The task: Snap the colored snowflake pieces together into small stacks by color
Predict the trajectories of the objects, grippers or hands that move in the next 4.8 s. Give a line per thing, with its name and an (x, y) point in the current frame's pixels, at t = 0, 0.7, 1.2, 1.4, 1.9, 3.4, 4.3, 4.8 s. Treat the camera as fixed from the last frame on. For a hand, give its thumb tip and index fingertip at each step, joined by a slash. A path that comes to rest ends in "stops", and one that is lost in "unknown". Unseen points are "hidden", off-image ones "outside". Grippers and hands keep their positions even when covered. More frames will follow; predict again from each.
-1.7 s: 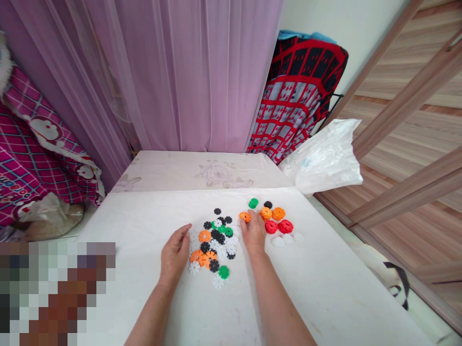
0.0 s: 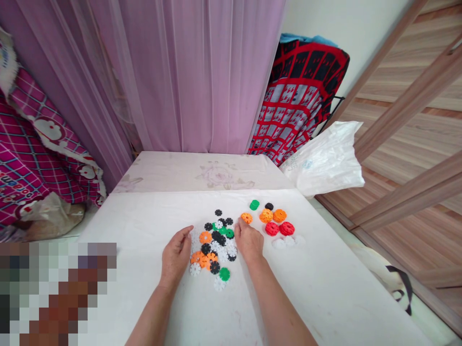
orange snowflake piece: (206, 237) (206, 237) (204, 237) (204, 236) (222, 234) (247, 216) hidden hidden
right hand: (238, 225)/(237, 223) (237, 229)/(233, 229) (203, 239)/(207, 237) (203, 241)/(206, 234) (227, 230)/(223, 231) (248, 220)/(251, 209) (221, 254)/(215, 256) (208, 270)/(209, 255)

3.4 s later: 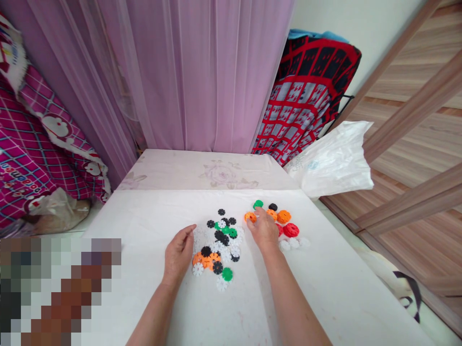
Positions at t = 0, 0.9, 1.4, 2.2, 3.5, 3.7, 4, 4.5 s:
orange snowflake piece: (208, 261) (208, 261) (214, 260) (224, 258) (236, 243) (244, 242) stops
black snowflake piece: (217, 267) (217, 267) (210, 268) hidden (233, 267) stops
right hand: (251, 219)/(254, 209) (224, 253)/(217, 255) (211, 269)/(211, 254) (229, 267)/(218, 252) (241, 242)/(235, 242) (250, 238)/(244, 239) (246, 248)/(237, 239) (243, 247)/(242, 231)

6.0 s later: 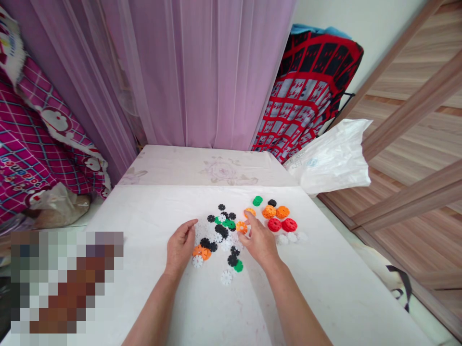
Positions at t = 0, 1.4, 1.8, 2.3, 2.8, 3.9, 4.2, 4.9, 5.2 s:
orange snowflake piece: (242, 228) (249, 212) hidden hidden hidden hidden hidden hidden hidden
orange snowflake piece: (198, 251) (198, 251) (198, 251) (198, 251) (200, 240) (251, 210) (251, 210) hidden hidden
right hand: (242, 231)/(245, 212) (254, 217)/(249, 218) (222, 243)/(215, 245) (218, 240)/(214, 237) (206, 244)/(205, 236) (251, 215)/(253, 201) (250, 214)/(251, 201) (220, 249)/(214, 244) (207, 257)/(202, 252)

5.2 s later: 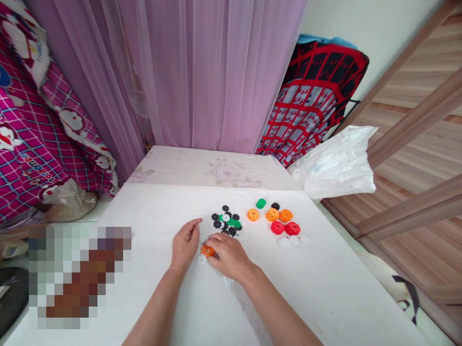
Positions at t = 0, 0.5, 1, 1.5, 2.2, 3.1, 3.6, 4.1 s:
orange snowflake piece: (208, 251) (227, 231) (243, 240) (241, 242) (255, 223) (253, 212) hidden hidden
right hand: (210, 255)/(205, 251) (231, 234)/(226, 235) (250, 247)/(242, 240) (242, 248)/(238, 237) (253, 228)/(257, 212) (254, 215)/(256, 202) (242, 224)/(243, 218) (250, 222)/(250, 218)

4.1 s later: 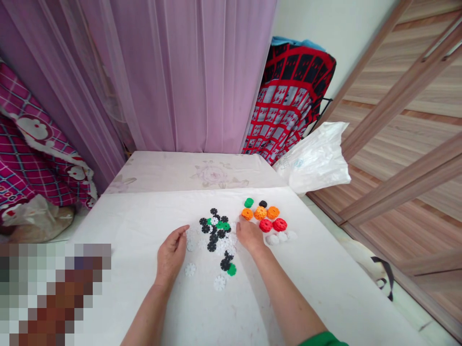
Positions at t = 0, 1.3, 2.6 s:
left hand: (185, 233)/(187, 228) (211, 267)/(194, 241) (210, 241)/(204, 224)
right hand: (239, 223)/(239, 219) (214, 257)/(219, 236) (234, 231)/(232, 217)

